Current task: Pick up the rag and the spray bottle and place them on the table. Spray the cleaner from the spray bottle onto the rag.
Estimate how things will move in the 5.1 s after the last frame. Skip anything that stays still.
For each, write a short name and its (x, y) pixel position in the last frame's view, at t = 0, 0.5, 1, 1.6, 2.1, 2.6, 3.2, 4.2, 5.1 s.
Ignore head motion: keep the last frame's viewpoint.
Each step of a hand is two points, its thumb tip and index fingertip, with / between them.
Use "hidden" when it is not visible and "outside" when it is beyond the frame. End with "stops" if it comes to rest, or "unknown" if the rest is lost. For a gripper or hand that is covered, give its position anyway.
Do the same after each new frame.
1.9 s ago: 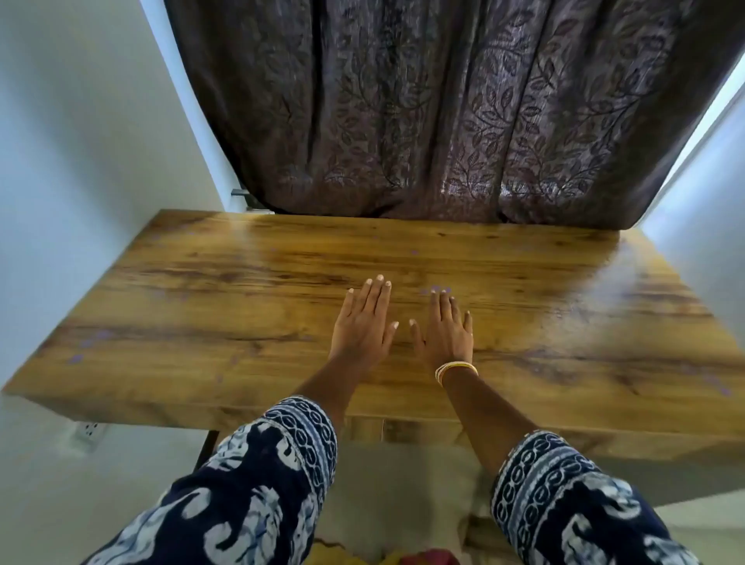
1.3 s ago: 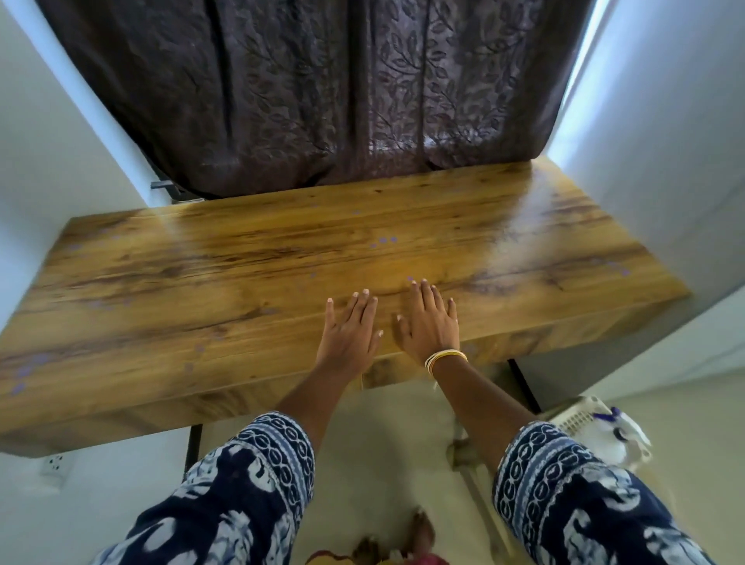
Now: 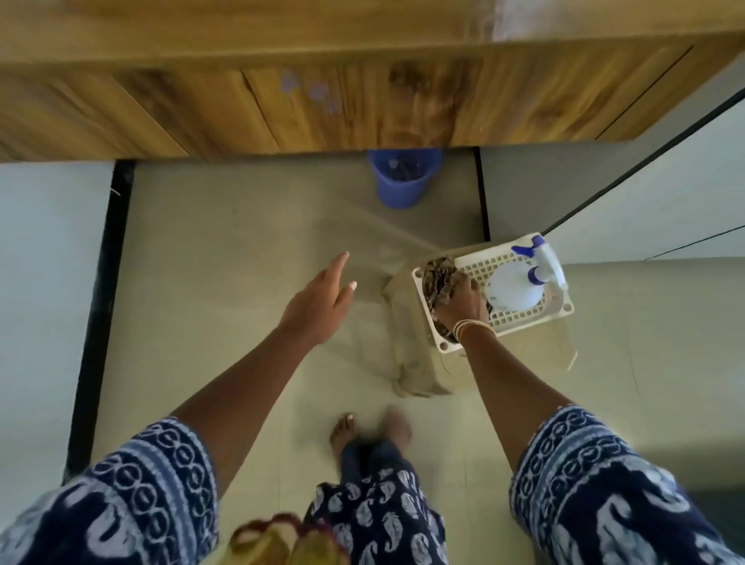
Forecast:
brown checkered rag: (439, 291) (442, 304) (361, 326) (351, 339) (342, 338) (257, 183) outside outside outside
white spray bottle with blue trigger: (526, 280) (526, 280) (526, 280) (516, 283) (499, 278) (409, 185) outside outside outside
left hand: (351, 284)/(344, 253) (343, 281)/(343, 268) (362, 289)/(373, 304) (352, 301)/(340, 313) (333, 306)/(330, 312) (223, 101)/(231, 124) outside outside outside
right hand: (443, 301)/(457, 281) (443, 300)/(454, 301) (360, 320)/(358, 308) (509, 307)/(524, 301) (506, 266)/(508, 274) (374, 104)/(389, 111) outside outside outside

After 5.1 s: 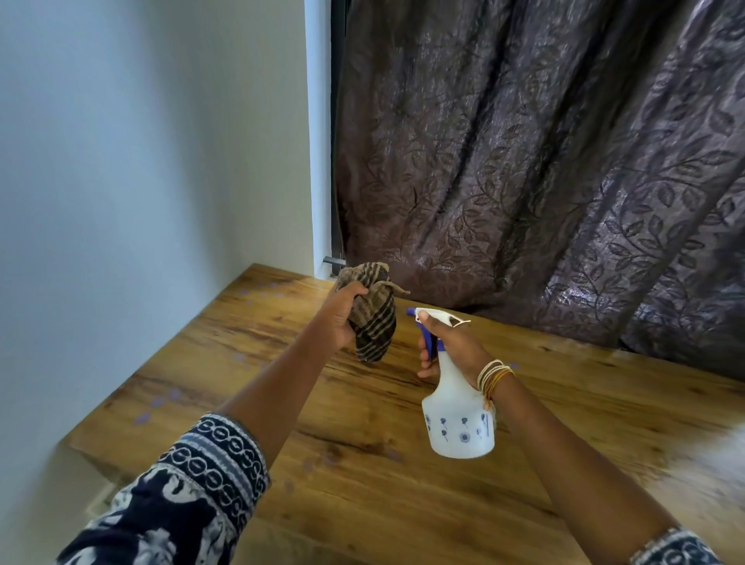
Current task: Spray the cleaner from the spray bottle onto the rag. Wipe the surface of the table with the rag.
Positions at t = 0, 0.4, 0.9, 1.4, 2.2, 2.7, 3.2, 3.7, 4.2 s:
brown checkered rag: (372, 310) (369, 309) (375, 309) (390, 313) (502, 349) (505, 367) (522, 382) (482, 380) (389, 372)
white spray bottle with blue trigger: (454, 394) (454, 390) (462, 395) (475, 400) (638, 399) (636, 406) (638, 409) (650, 415) (650, 415)
left hand: (369, 294)/(374, 286) (365, 293)/(370, 286) (372, 293)/(378, 286) (388, 296)/(394, 290) (502, 331)/(510, 332) (506, 350)/(513, 352) (522, 366)/(529, 369) (483, 349)/(489, 359) (379, 335)/(374, 346)
right hand: (417, 313)/(417, 344) (418, 311)/(416, 342) (419, 317)/(418, 339) (437, 323)/(432, 333) (636, 341)/(635, 358) (635, 367)/(645, 373) (641, 400)/(660, 417) (483, 358)/(473, 360) (385, 343)/(375, 351)

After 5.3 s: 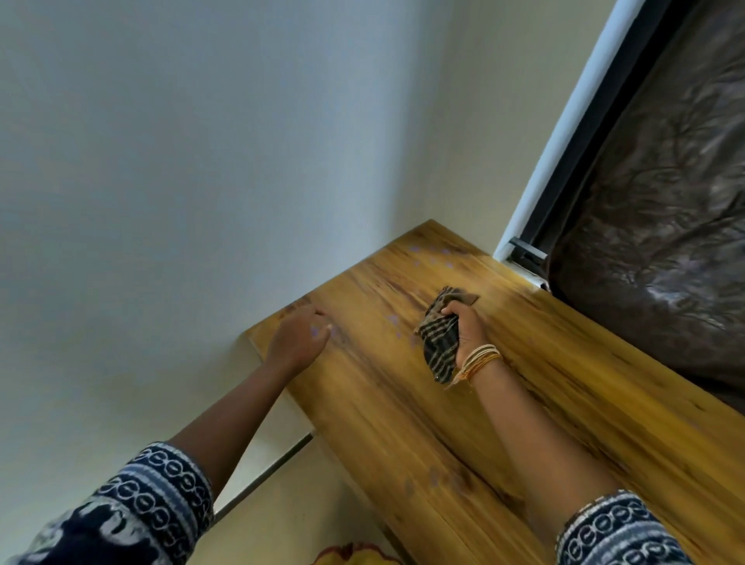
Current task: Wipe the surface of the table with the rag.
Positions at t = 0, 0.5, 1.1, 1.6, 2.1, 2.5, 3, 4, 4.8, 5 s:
brown checkered rag: (442, 334) (424, 296) (428, 271) (378, 289) (370, 288) (423, 236) (457, 252) (464, 283) (453, 285) (433, 285)
left hand: (331, 330)/(326, 318) (390, 342)/(369, 309) (394, 347)/(368, 312) (394, 349)/(369, 315) (395, 348)/(370, 311) (393, 346)/(370, 310) (393, 346)/(369, 311) (377, 343)/(358, 319) (268, 346)/(272, 351) (268, 346)/(271, 349)
right hand: (439, 310)/(438, 307) (406, 295)/(415, 277) (417, 277)/(412, 266) (384, 293)/(373, 284) (375, 303)/(358, 296) (414, 240)/(413, 233) (448, 259)/(449, 248) (473, 300)/(469, 286) (446, 298)/(451, 286) (403, 292)/(410, 276)

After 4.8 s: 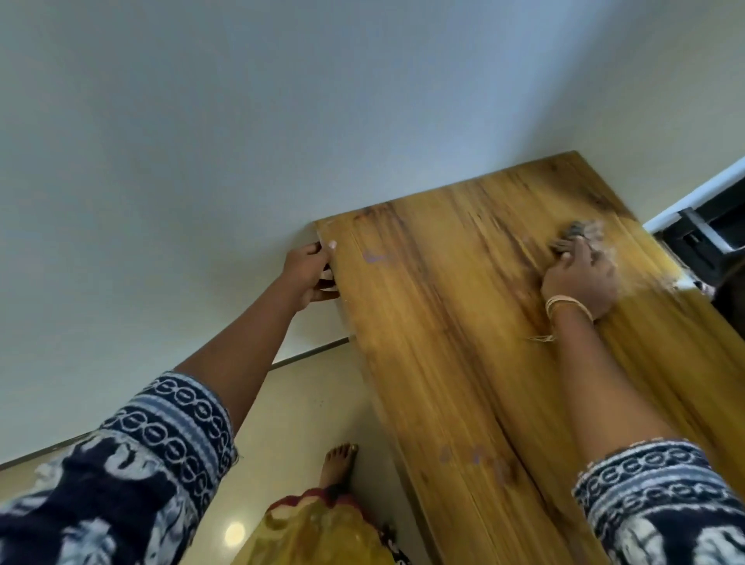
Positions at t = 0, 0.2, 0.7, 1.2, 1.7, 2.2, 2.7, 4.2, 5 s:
brown checkered rag: (580, 247) (552, 238) (459, 201) (403, 208) (556, 217) (423, 264) (393, 306) (474, 325) (539, 329)
left hand: (336, 246)/(338, 252) (335, 246)/(337, 250) (331, 243)/(328, 247) (306, 246)/(322, 252) (315, 237)/(317, 225) (356, 249)/(362, 223) (369, 249)/(375, 221) (434, 254)/(444, 228) (423, 292)/(436, 263)
right hand: (562, 260)/(574, 246) (509, 235)/(525, 218) (461, 219)/(458, 201) (385, 234)/(384, 213) (539, 232)/(550, 218) (457, 279)/(445, 257) (394, 336)/(379, 312) (505, 342)/(490, 314) (579, 355)/(566, 326)

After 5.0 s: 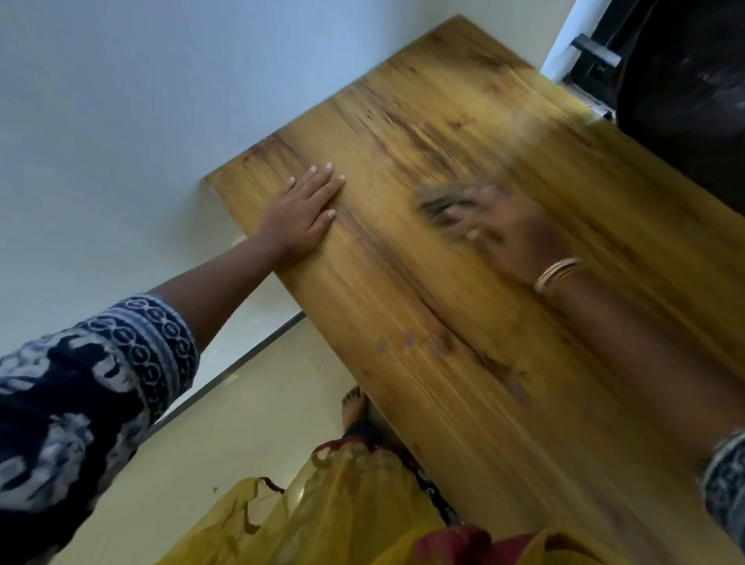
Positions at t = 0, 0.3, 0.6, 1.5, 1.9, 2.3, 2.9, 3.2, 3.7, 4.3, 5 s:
brown checkered rag: (452, 210) (556, 166) (347, 282) (478, 271) (463, 263) (652, 271) (593, 289) (552, 273) (729, 291) (659, 175) (706, 212)
left hand: (330, 212)/(337, 180) (324, 218)/(335, 189) (323, 218)/(334, 191) (364, 271)/(379, 241) (363, 268)/(376, 240) (384, 262)/(387, 231) (394, 270)/(406, 241) (389, 270)/(400, 244) (395, 263)/(404, 237) (410, 259)/(415, 232) (411, 265)/(414, 238)
right hand: (493, 221)/(475, 197) (532, 182)/(541, 154) (374, 293)/(350, 278) (488, 294)/(477, 266) (448, 295)/(448, 259) (640, 290)/(634, 255) (601, 321)/(593, 284) (504, 307)/(509, 272) (692, 302)/(726, 279) (637, 197)/(643, 166) (690, 238)/(698, 205)

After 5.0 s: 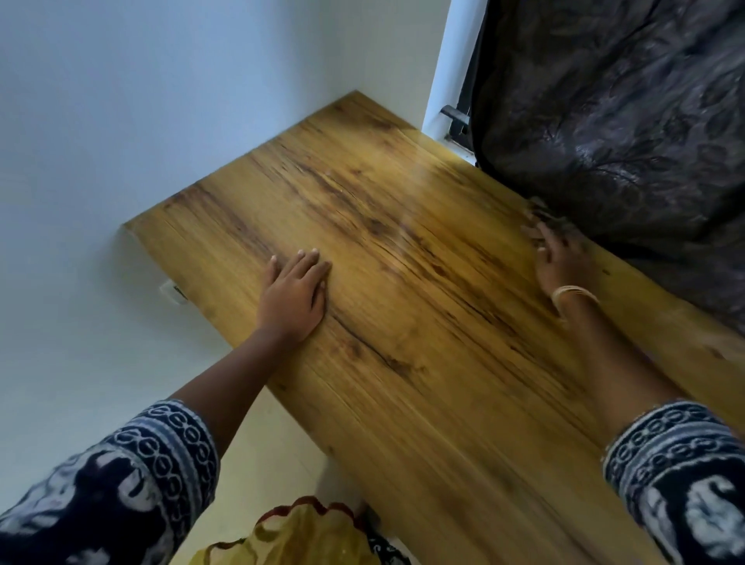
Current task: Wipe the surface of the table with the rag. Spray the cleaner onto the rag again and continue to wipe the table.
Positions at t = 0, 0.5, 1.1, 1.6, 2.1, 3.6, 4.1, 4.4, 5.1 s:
brown checkered rag: (552, 230) (408, 342) (382, 423) (629, 356) (503, 350) (473, 497) (567, 378) (500, 453) outside
left hand: (323, 287)/(326, 264) (342, 336)/(348, 305) (341, 359)/(349, 325) (332, 357)/(345, 328) (385, 369)/(384, 336) (444, 393)/(450, 359) (447, 413)/(456, 377) (446, 424)/(459, 387) (648, 473)/(662, 475)
right hand: (545, 250)/(547, 224) (434, 371)/(409, 342) (380, 468)/(361, 432) (589, 366)/(607, 340) (524, 381)/(502, 352) (468, 564)/(445, 514) (538, 398)/(550, 364) (477, 486)/(480, 444) outside

